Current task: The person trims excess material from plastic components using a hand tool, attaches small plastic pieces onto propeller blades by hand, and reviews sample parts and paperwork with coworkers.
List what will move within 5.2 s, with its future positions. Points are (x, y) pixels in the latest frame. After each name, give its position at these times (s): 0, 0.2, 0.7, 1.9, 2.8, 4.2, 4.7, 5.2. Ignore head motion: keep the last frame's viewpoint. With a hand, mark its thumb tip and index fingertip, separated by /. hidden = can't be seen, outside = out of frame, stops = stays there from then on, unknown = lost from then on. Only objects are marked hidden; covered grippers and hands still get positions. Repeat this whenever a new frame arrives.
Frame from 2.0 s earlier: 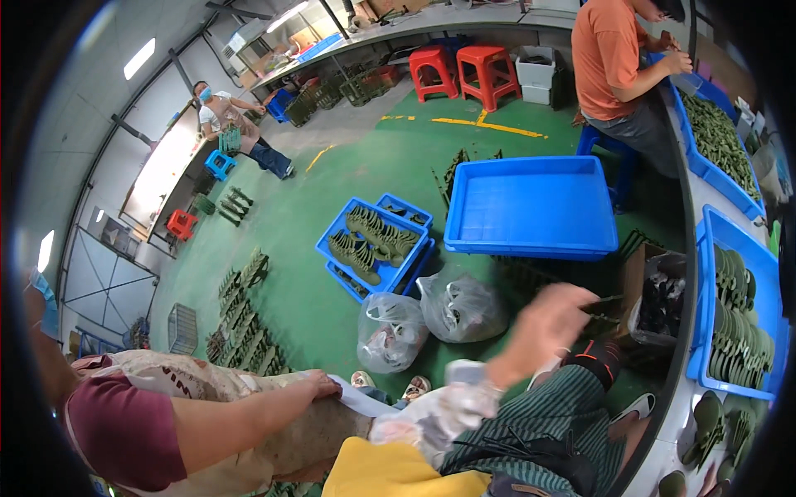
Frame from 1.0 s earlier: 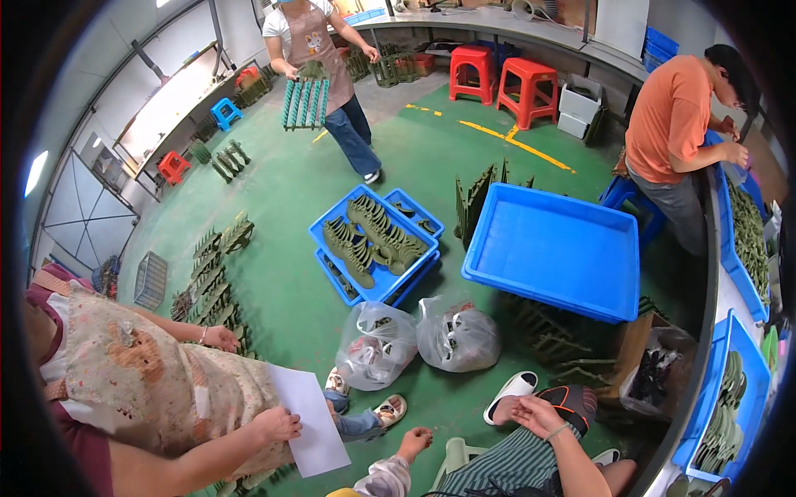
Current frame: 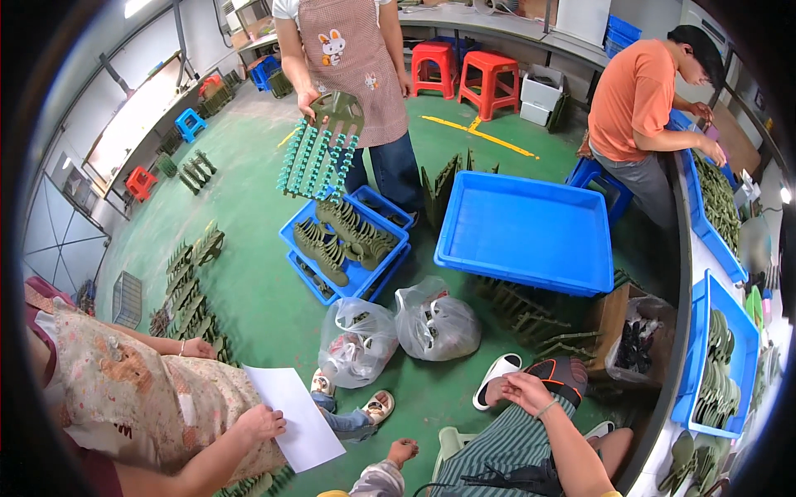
left hand: (416, 444)/(417, 442) (414, 444)/(415, 442) (413, 444)/(414, 443) (416, 442)/(417, 442) outside/(445, 495) outside/(433, 495) outside/(437, 496) outside
right hand: (511, 376)/(504, 378) (511, 375)/(503, 377) (511, 376)/(503, 377) (514, 375)/(504, 377) (493, 385)/(488, 384) (455, 275)/(465, 212) (431, 210)/(446, 167) (439, 168)/(443, 160)

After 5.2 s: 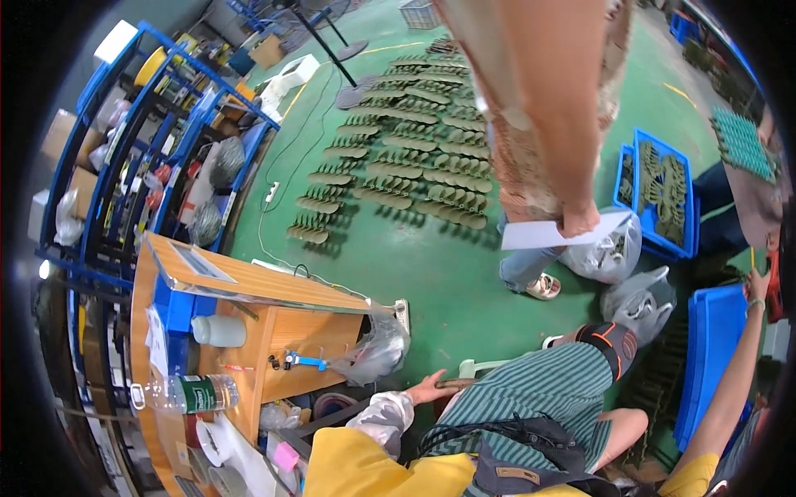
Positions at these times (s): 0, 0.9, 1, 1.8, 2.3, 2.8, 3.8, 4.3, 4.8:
left hand: (456, 392)/(447, 371) (467, 398)/(452, 375) (466, 398)/(451, 375) (446, 381)/(453, 362) (459, 350)/(469, 340) (545, 332)/(554, 328) outside outside outside
right hand: (752, 268)/(755, 268) (676, 304)/(676, 304) (670, 300)/(670, 302) (631, 324)/(636, 324) (712, 323)/(728, 328) (640, 410)/(644, 407) outside outside outside

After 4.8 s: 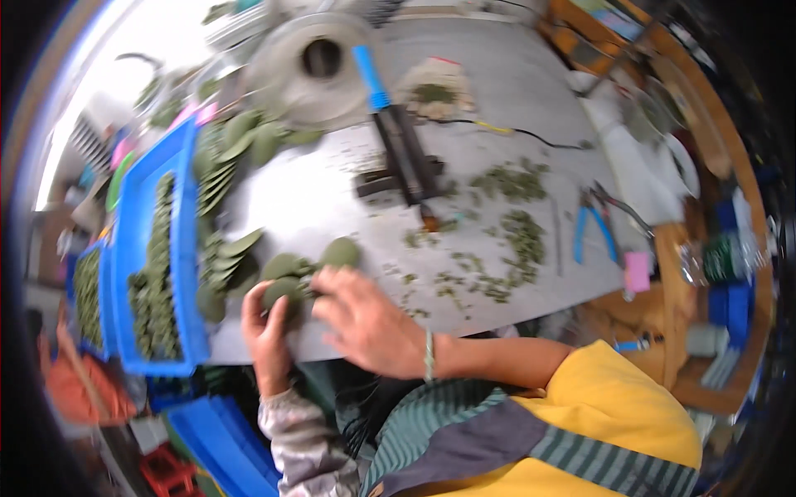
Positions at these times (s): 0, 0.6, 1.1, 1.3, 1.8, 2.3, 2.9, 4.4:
green two-blade propeller: (311, 262) (308, 269) (314, 267) (316, 267) (323, 265) (353, 271) (385, 261) (362, 250)
green two-blade propeller: (302, 291) (291, 289) (303, 290) (307, 290) (319, 291) (352, 299) (395, 296) (405, 295)
small green plastic piece: hidden hidden hidden hidden (516, 221) (459, 227) (433, 221) (409, 252)
left hand: (283, 301)/(273, 285) (277, 298)/(269, 279) (285, 301)/(284, 288) (279, 298)/(285, 283) (291, 308)/(281, 285) (321, 310)/(312, 288) (363, 310)/(351, 286) (374, 312)/(362, 287)
right hand: (340, 323)/(332, 301) (499, 232)/(492, 223) (485, 205)/(487, 202) (483, 196)/(486, 192) (520, 229)/(518, 218) (468, 238)/(468, 222) (448, 228)/(448, 218) (421, 257)/(424, 246)

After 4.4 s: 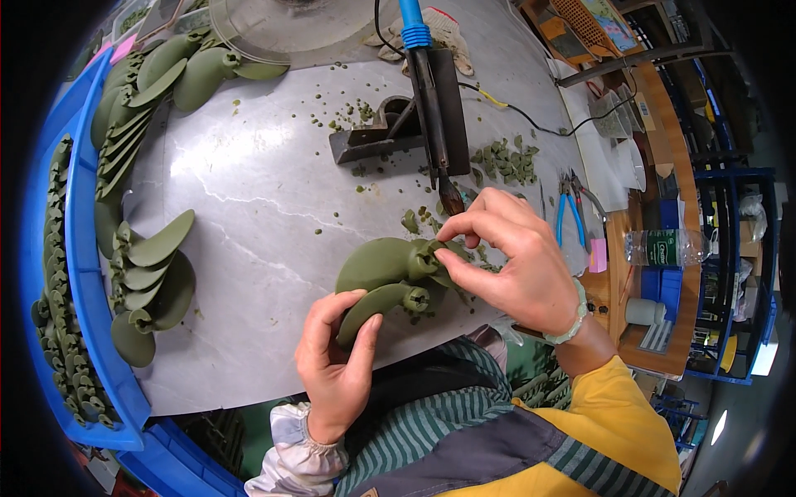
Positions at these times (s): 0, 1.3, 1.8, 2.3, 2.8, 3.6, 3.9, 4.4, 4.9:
green two-blade propeller: (417, 260) (254, 281) stops
green two-blade propeller: (414, 298) (237, 333) (305, 348) (403, 290) (414, 272) (418, 268) stops
small green plastic piece: hidden hidden (506, 212) (472, 207) (453, 204) (452, 201) (452, 203) (430, 251) (425, 255)
left hand: (374, 323)/(356, 293) (215, 371)/(190, 348) (283, 384)/(259, 357) (359, 326)/(340, 287) (369, 309)/(350, 271) (375, 304)/(356, 265) unknown
right hand: (453, 256)/(457, 241) (489, 209)/(490, 193) (509, 220)/(507, 205) (483, 219)/(480, 202) (466, 215)/(470, 200) (467, 213)/(471, 199) (466, 215)/(470, 199) (447, 262)/(449, 245) (443, 266)/(446, 246)

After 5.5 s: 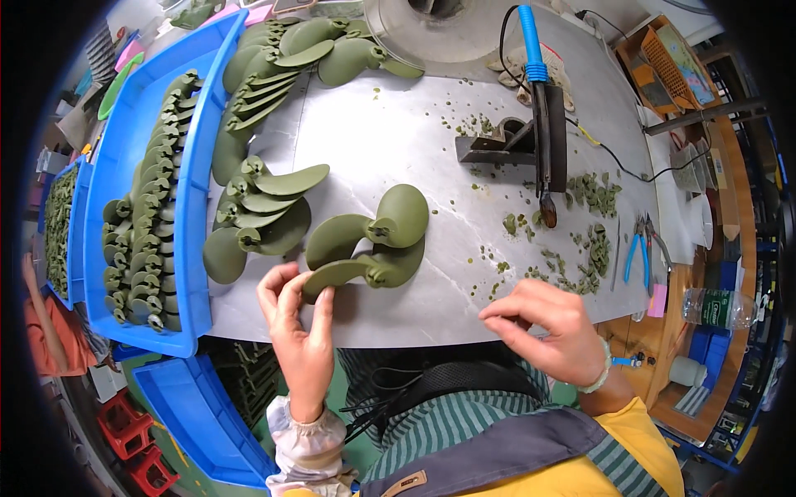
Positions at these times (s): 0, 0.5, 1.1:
green two-blade propeller: (377, 230) (368, 263) (271, 283)
green two-blade propeller: (372, 270) (368, 285) (275, 301)
left hand: (329, 292)/(317, 275) (321, 301)/(301, 268) (242, 317)/(225, 292)
right hand: (499, 326)/(496, 318) (469, 334)/(464, 327) (415, 350)/(411, 344)

